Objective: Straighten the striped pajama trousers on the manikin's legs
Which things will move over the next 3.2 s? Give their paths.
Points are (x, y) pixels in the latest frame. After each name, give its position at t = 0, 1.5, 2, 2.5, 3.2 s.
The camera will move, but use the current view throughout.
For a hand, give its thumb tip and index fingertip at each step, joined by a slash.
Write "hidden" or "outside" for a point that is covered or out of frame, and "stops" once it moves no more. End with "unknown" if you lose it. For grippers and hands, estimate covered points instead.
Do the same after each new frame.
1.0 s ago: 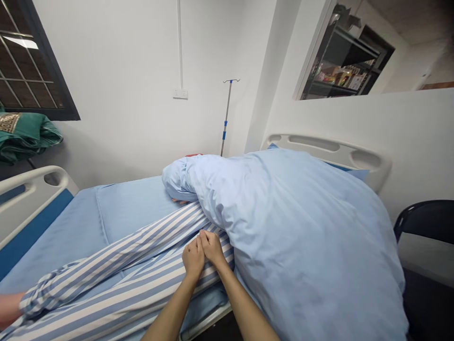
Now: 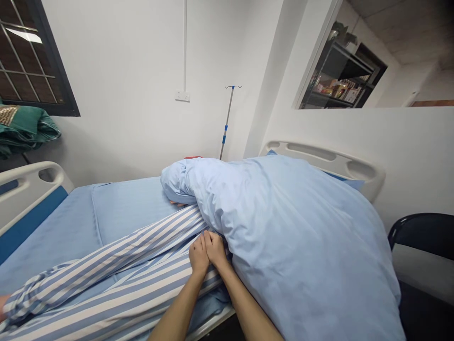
blue and white striped pajama trousers: (136, 279) (129, 290) (120, 296) (99, 302) (98, 303)
left hand: (203, 238)/(206, 239) (17, 318)/(31, 313) (18, 320)/(36, 312) (11, 323)/(24, 318) outside/(19, 310)
right hand: (206, 230)/(206, 243) (203, 236)/(207, 245) (182, 247)/(188, 255) (19, 303)/(29, 321) (2, 311)/outside

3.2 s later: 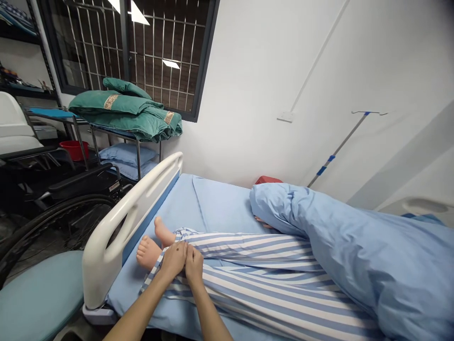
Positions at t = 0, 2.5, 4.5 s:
blue and white striped pajama trousers: (241, 279) (249, 282) (254, 283)
left hand: (184, 246)/(186, 247) (195, 253)/(198, 256) unknown
right hand: (190, 244)/(184, 256) (202, 246)/(198, 257) (217, 253)/(211, 262)

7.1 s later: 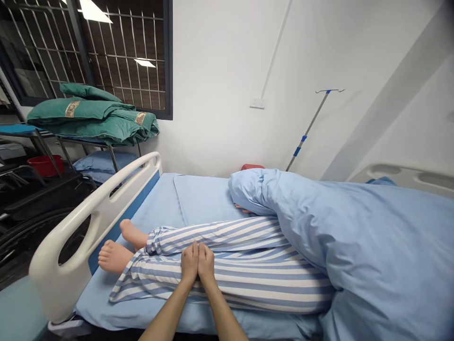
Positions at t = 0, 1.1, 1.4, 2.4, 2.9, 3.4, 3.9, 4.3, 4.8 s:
right hand: (201, 243)/(197, 254) (217, 243)/(211, 254) (217, 244)/(211, 254) (234, 245)/(230, 257) (232, 243)/(228, 256) (243, 248)/(237, 259) (248, 248)/(240, 257) (246, 248)/(238, 257) (250, 251)/(247, 261)

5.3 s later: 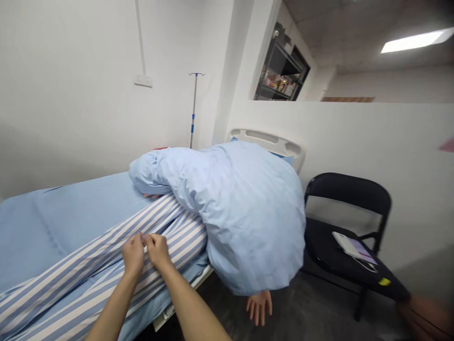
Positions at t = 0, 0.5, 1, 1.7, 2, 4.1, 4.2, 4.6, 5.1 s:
blue and white striped pajama trousers: (113, 270) (136, 249) (137, 246) (135, 246) (134, 251) (127, 262) (128, 262) (130, 260) (131, 264)
left hand: (141, 235)/(144, 245) (147, 241)/(149, 248) (150, 239)/(151, 249) (154, 227)/(152, 236) (159, 233)/(161, 244) (172, 226)/(175, 228) (172, 225)/(175, 228) (176, 211)/(182, 219) (181, 221)/(182, 223)
right hand: (148, 234)/(146, 247) (148, 236)/(147, 243) (153, 232)/(153, 238) (160, 224)/(158, 237) (161, 226)/(160, 238) (175, 217)/(174, 226) (176, 217)/(176, 227) (182, 212)/(181, 223) (182, 212)/(184, 222)

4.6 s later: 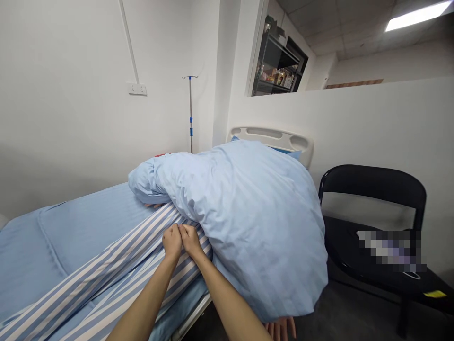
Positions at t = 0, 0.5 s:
left hand: (175, 223)/(182, 232) (182, 234)/(184, 235)

